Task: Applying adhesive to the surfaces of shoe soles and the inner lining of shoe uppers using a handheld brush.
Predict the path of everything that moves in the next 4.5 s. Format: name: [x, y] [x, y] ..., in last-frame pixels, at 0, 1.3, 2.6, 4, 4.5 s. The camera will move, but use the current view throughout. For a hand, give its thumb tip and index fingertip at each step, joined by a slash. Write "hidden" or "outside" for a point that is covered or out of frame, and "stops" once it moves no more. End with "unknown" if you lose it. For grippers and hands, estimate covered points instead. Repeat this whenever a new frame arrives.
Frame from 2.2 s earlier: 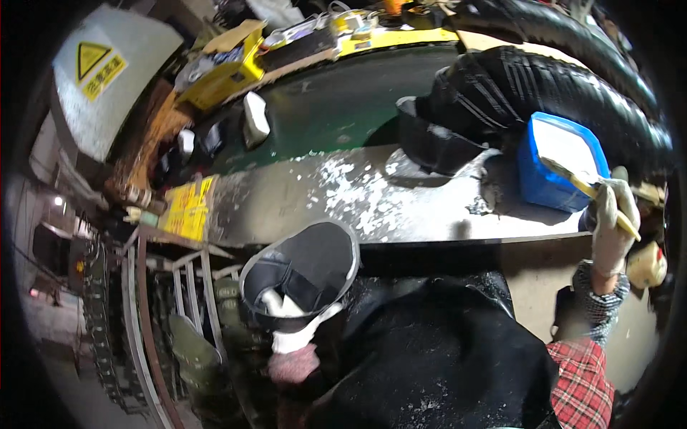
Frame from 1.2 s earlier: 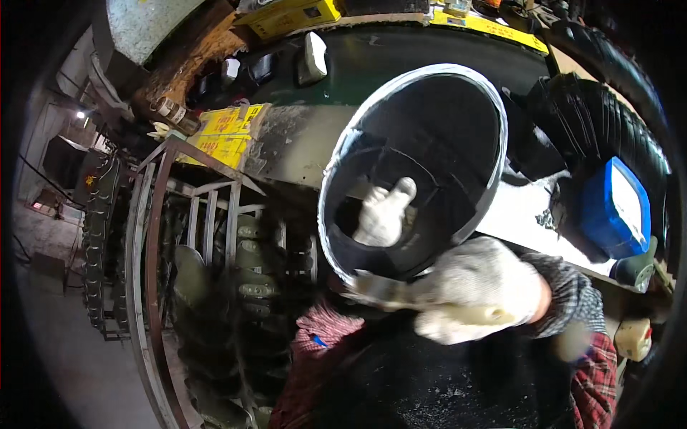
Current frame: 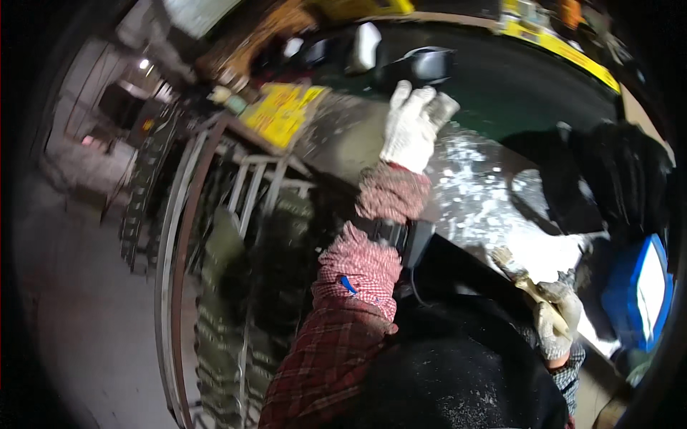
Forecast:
wooden-handled glue brush: [531, 287] hidden [449, 308] [494, 270] [633, 345]
green shoe last with white sole: [223, 241] [422, 199] [461, 237] [400, 160] [408, 50]
left hand: [421, 94]/[422, 80] [355, 239]/[404, 223] [398, 250]/[436, 258] [374, 178]/[412, 194] [543, 166]/[555, 176]

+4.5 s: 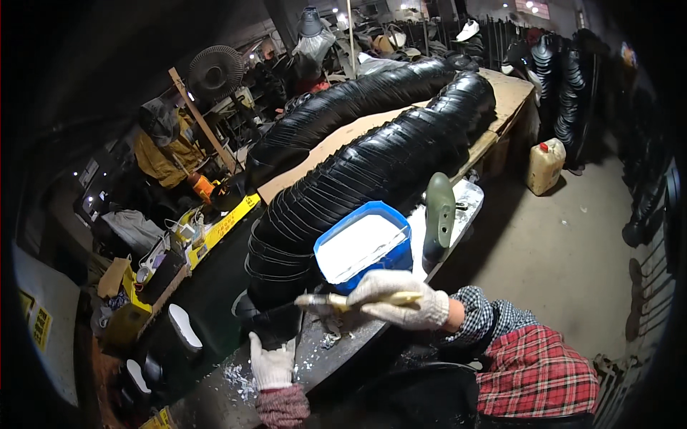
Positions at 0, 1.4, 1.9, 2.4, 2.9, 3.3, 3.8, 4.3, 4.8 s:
wooden-handled glue brush: [354, 300] [257, 362] outside [315, 356] [334, 365] [322, 380] [319, 387] [361, 208] [372, 262]
black shoe upper: [268, 322] [260, 425] [263, 382] [258, 402] [231, 364] [179, 347] stops
green shoe last with white sole: hidden hidden hidden hidden hidden hidden hidden outside [286, 423]
left hand: [251, 333]/[263, 324] outside outside outside [260, 391]/[247, 377] outside unknown
right hand: [367, 314]/[351, 301] [263, 359]/[257, 354] outside [314, 352]/[311, 349] [345, 360]/[337, 359] [339, 375]/[329, 362] [338, 379]/[328, 376] [373, 215]/[369, 205] [373, 254]/[372, 254]

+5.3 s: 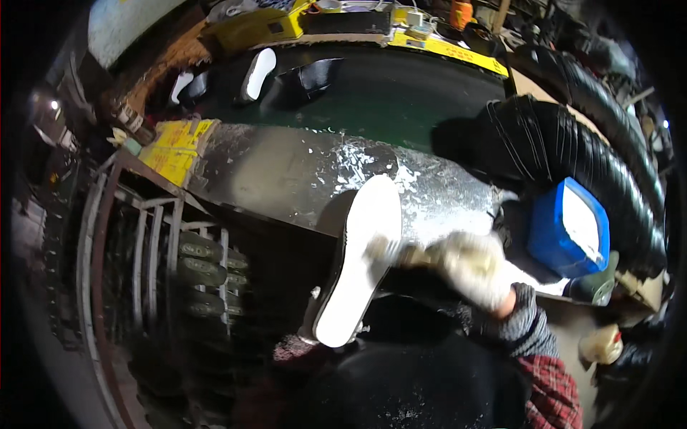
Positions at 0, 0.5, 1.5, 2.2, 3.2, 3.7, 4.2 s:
wooden-handled glue brush: [424, 255] [410, 311] [402, 224] [504, 246] [594, 235] [528, 210] [442, 205]
green shoe last with white sole: [360, 261] [369, 251] [343, 261] [311, 169] [261, 74] stops
black shoe upper: hidden hidden hidden hidden [325, 181] [288, 226] [298, 218]
left hand: [308, 282]/[357, 289] [317, 270]/[362, 268] [296, 282]/[337, 283] [278, 185]/[305, 196] [261, 171]/[291, 170] [304, 264]/[300, 242] [307, 247]/[297, 217]
right hand: [440, 230]/[431, 226] [399, 296]/[401, 290] [417, 248]/[400, 230] [505, 275]/[511, 253] [602, 234]/[603, 234] [543, 226]/[539, 208] [451, 212]/[444, 198]

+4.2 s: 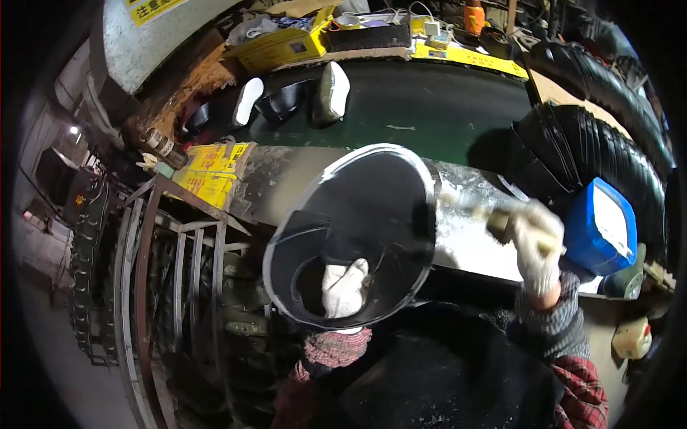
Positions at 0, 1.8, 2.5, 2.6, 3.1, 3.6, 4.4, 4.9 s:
wooden-handled glue brush: [494, 218] [499, 259] [492, 278] [558, 260] [628, 233] [452, 233] [454, 240] [440, 320]
black shoe upper: [352, 236] [313, 98] stops
green shoe last with white sole: hidden [195, 393] [178, 373] [198, 338] [422, 246] [390, 266] [408, 260] [402, 262]
left hand: [362, 264]/[351, 236] [329, 173]/[338, 157] [195, 379]/[192, 366] [203, 367]/[217, 343] [347, 268]/[378, 260] [347, 293]/[399, 305] [362, 279]/[403, 275] [353, 287]/[397, 278]
right hand: [503, 224]/[495, 211] [522, 272]/[516, 257] [509, 277]/[500, 272] [553, 250]/[548, 245] [634, 228]/[631, 229] [462, 247]/[456, 233] [457, 237]/[454, 239] [467, 321]/[457, 308]

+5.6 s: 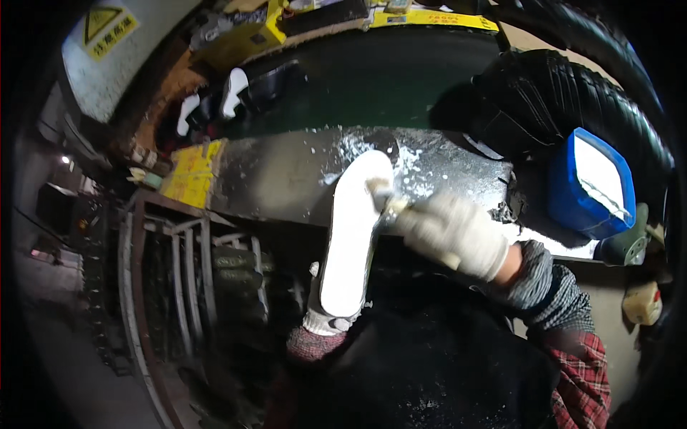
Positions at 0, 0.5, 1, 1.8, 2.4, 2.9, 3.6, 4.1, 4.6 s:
wooden-handled glue brush: [408, 211] [531, 241] [635, 196] [613, 223] [438, 207] [374, 308] [474, 284] [486, 205] [471, 214]
green shoe last with white sole: [354, 234] [270, 80] stops
black shoe upper: hidden [531, 125] [478, 95] [318, 175] [305, 222] [338, 190] [347, 227] [343, 200] [284, 87]
left hand: [309, 261]/[354, 250] [330, 127]/[340, 128] [442, 76]/[440, 83] [313, 168]/[310, 157] [327, 253]/[326, 268] [334, 209]/[332, 229] [334, 259]/[347, 263] [324, 196]/[346, 193] [271, 181]/[264, 165]
right hand: [417, 241]/[404, 218] [532, 262]/[536, 242] [644, 223]/[644, 205] [632, 253]/[633, 235] [453, 199]/[448, 191] [398, 325]/[390, 302] [490, 304]/[472, 272] [496, 213]/[494, 200] [488, 222]/[485, 212]

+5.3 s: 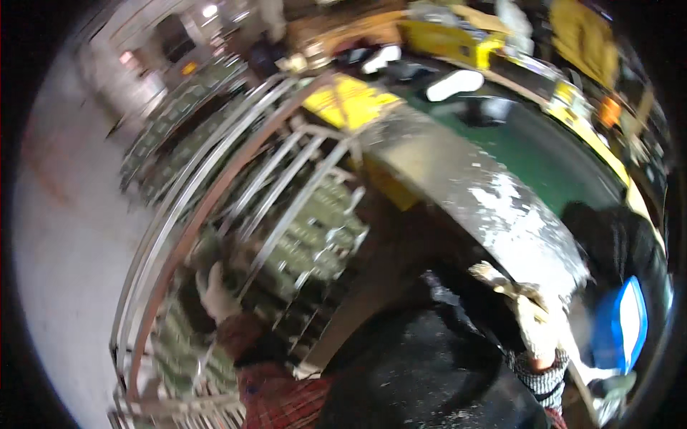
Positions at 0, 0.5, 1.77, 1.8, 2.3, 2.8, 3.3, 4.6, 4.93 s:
wooden-handled glue brush: [510, 290] [641, 344] [532, 227] [521, 249] [512, 306] [533, 247] [568, 294] [635, 355] [620, 357]
green shoe last with white sole: [207, 255] [494, 222] [474, 255] [472, 255] [473, 255] [459, 254] [505, 104] stops
black shoe upper: hidden hidden hidden hidden hidden hidden hidden [504, 213] [479, 180]
left hand: [216, 270]/[211, 264] [407, 201]/[431, 210] [424, 253]/[456, 269] [425, 254]/[456, 268] [436, 242]/[476, 264] [409, 246]/[443, 268] [447, 143]/[461, 157] [479, 213]/[500, 191] [463, 189]/[464, 188]
right hand: [521, 300]/[520, 293] [645, 338]/[644, 337] [530, 233]/[530, 232] [518, 249]/[520, 247] [523, 316]/[517, 305] [533, 260]/[534, 240] [553, 318]/[568, 298] [639, 343]/[638, 345] [624, 358]/[624, 355]

